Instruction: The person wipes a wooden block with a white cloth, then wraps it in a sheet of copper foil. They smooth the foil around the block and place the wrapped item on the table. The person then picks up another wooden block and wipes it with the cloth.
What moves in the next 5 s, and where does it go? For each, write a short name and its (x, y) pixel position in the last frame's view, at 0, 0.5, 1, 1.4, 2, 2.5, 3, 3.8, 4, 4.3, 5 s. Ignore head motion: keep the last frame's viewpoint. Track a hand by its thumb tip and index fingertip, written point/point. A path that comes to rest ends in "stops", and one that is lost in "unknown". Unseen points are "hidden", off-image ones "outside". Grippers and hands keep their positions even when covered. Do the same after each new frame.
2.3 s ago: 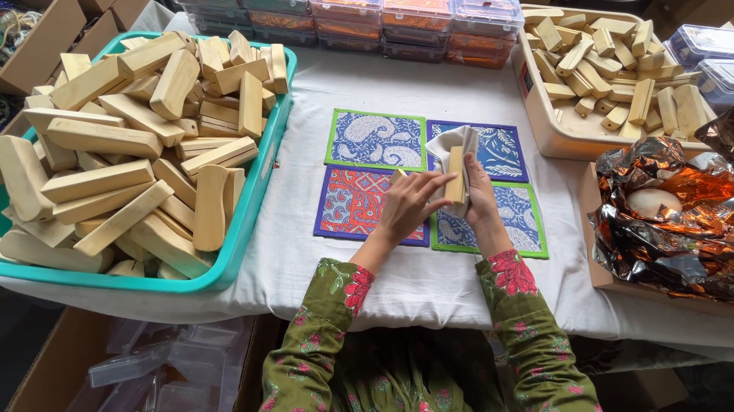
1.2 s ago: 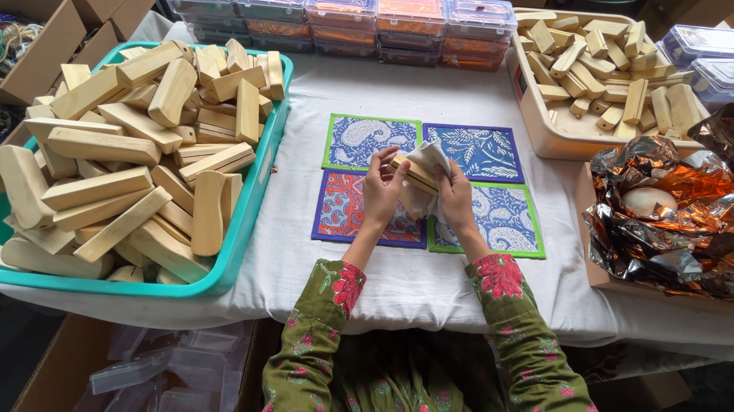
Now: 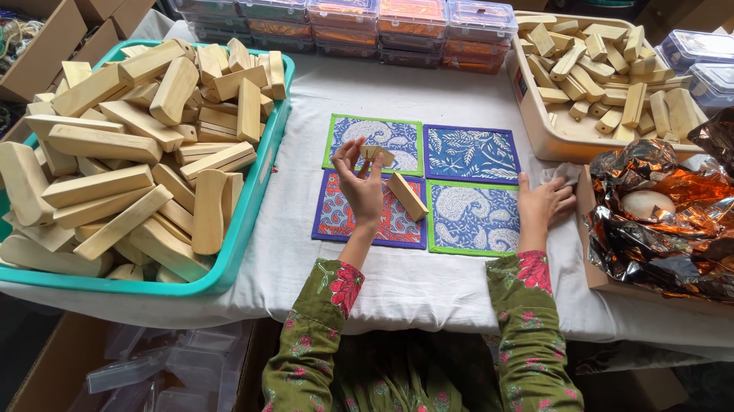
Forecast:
wooden block: (377, 154) (379, 158) (394, 155) (420, 176) (427, 176) (436, 174) (420, 190) (430, 190) stops
wooden block: (407, 196) (407, 196) (444, 173) (437, 177) (442, 177) (451, 172) (422, 183) (432, 183) stops
left hand: (380, 155)/(356, 142) (377, 154)/(346, 132) (383, 155)/(361, 134) (415, 183)/(412, 158) (422, 193)/(421, 175) (432, 195)/(413, 163) (408, 201)/(403, 172) (407, 198)/(409, 174) (407, 197)/(408, 174) (406, 199)/(408, 176) (405, 198)/(399, 172)
right hand: (519, 178)/(565, 179) (422, 185)/(428, 175) (459, 166)/(451, 169) (431, 188)/(425, 174) (434, 189)/(431, 169) (443, 180)/(442, 168) (433, 205)/(432, 175) (443, 203)/(440, 179) stops

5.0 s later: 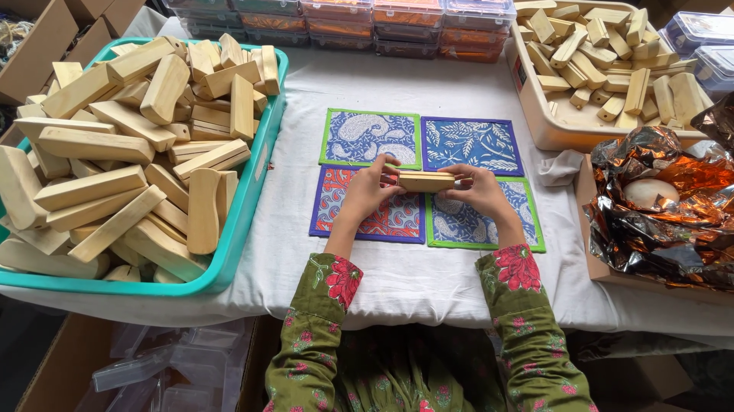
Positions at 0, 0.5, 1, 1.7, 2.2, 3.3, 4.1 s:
copper foil sheet: hidden hidden hidden hidden hidden (709, 24) (392, 139)
left hand: (403, 192)/(396, 166) (405, 196)/(401, 156) (414, 186)/(393, 143) (400, 172)/(386, 144) (399, 173)/(384, 147) (407, 167)/(383, 138) (399, 154)/(375, 139)
right hand: (440, 196)/(437, 172) (439, 199)/(436, 166) (448, 169)/(457, 140) (675, 175)/(685, 149) (698, 180)/(712, 158) outside (440, 158)/(443, 142)

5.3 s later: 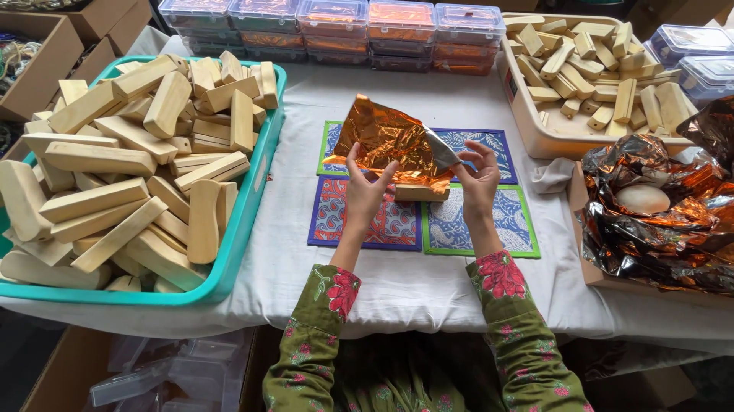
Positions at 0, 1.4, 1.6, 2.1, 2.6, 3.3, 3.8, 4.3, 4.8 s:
wooden block: (421, 193) (463, 147) (445, 156) (435, 166) (424, 179) (427, 184) (428, 192) (429, 197) (429, 201)
wooden block: hidden (471, 141) (452, 150) (440, 160) (428, 171) (429, 176) (430, 183) (430, 185) (429, 191)
copper foil sheet: (392, 143) (403, 160) (393, 166) (415, 204) (429, 189) (428, 168) (430, 169) (422, 169) (422, 169)
left hand: (395, 164)/(358, 144) (424, 198)/(416, 181) (416, 191)/(402, 176) (395, 212)/(395, 192) (392, 191)/(395, 175) (422, 211)/(377, 180) (418, 216)/(370, 161) (419, 223)/(396, 160) (418, 217)/(412, 175)
right hand: (453, 160)/(468, 143) (457, 158)/(474, 139) (442, 169)/(453, 149) (428, 180)/(441, 164) (419, 193)/(426, 173) (424, 197)/(427, 173) (426, 206)/(429, 184) (427, 217)/(431, 179) (433, 219)/(426, 185)

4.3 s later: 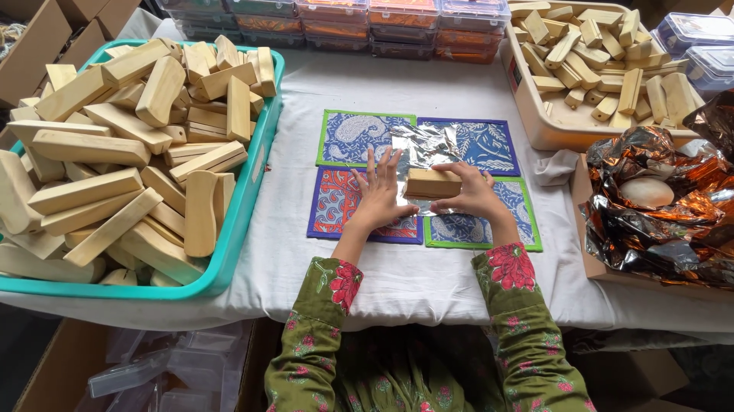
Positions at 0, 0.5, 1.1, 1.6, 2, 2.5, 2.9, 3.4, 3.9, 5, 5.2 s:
copper foil sheet: (425, 158) (425, 158) (425, 158) (425, 159) (426, 159) (430, 158) (421, 164) (427, 169) stops
left hand: (421, 215)/(399, 150) (421, 208)/(415, 165) (419, 209)/(420, 167) (426, 216)/(424, 209) (429, 204)/(423, 200) (421, 200)/(425, 175) (414, 197)/(412, 181) (424, 196)/(420, 172) (421, 205)/(427, 183) (426, 195)/(417, 181) (423, 186)/(410, 180)
right hand: (430, 208)/(434, 170) (435, 211)/(429, 176) (441, 210)/(436, 177) (441, 205)/(438, 173) (434, 211)/(434, 170) (445, 200)/(436, 168) (442, 198)/(436, 175) (441, 191)/(439, 184) (440, 190)/(438, 184) (437, 203)/(432, 179) (436, 204)/(432, 180)

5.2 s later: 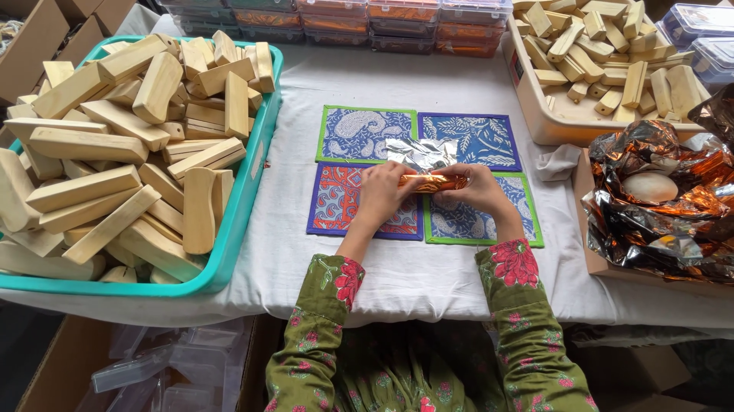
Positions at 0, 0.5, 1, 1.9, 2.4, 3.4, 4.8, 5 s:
left hand: (424, 181)/(411, 175) (418, 198)/(416, 175) (421, 201)/(408, 177) (415, 206)/(407, 177) (416, 206)/(406, 177) (423, 209)/(412, 176) (418, 189)/(403, 182) (419, 187)/(404, 181)
right hand: (437, 199)/(432, 174) (438, 199)/(438, 173) (438, 196)/(436, 182) (449, 177)/(453, 162) (455, 191)/(463, 168) (434, 205)/(428, 176) (434, 185)/(443, 180) (433, 183)/(442, 179)

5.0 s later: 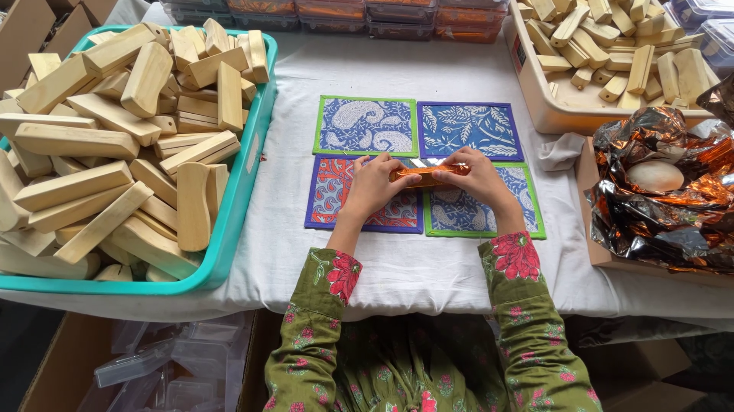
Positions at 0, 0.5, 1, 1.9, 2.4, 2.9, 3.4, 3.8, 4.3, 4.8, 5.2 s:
copper foil sheet: (427, 174) (429, 184) (438, 169) (435, 149) (438, 143) (419, 168) (423, 173) (425, 179) (433, 174) (429, 173) (427, 173)
left hand: (418, 179)/(403, 173) (419, 178)/(417, 171) (435, 188)/(419, 172) (421, 161)/(434, 163) (426, 167)/(429, 166) (405, 155)/(401, 152) (419, 172)/(409, 163) (417, 176)/(405, 172) (426, 187)/(421, 171) (417, 190)/(423, 162) (420, 188)/(419, 159)
right hand: (433, 175)/(442, 170) (432, 175)/(441, 175) (461, 145)/(455, 133) (450, 152)/(438, 149) (456, 146)/(448, 142) (429, 165)/(427, 158) (434, 170)/(431, 164) (431, 176)/(429, 166) (431, 171)/(431, 160) (431, 166)/(430, 162) (423, 190)/(428, 159)

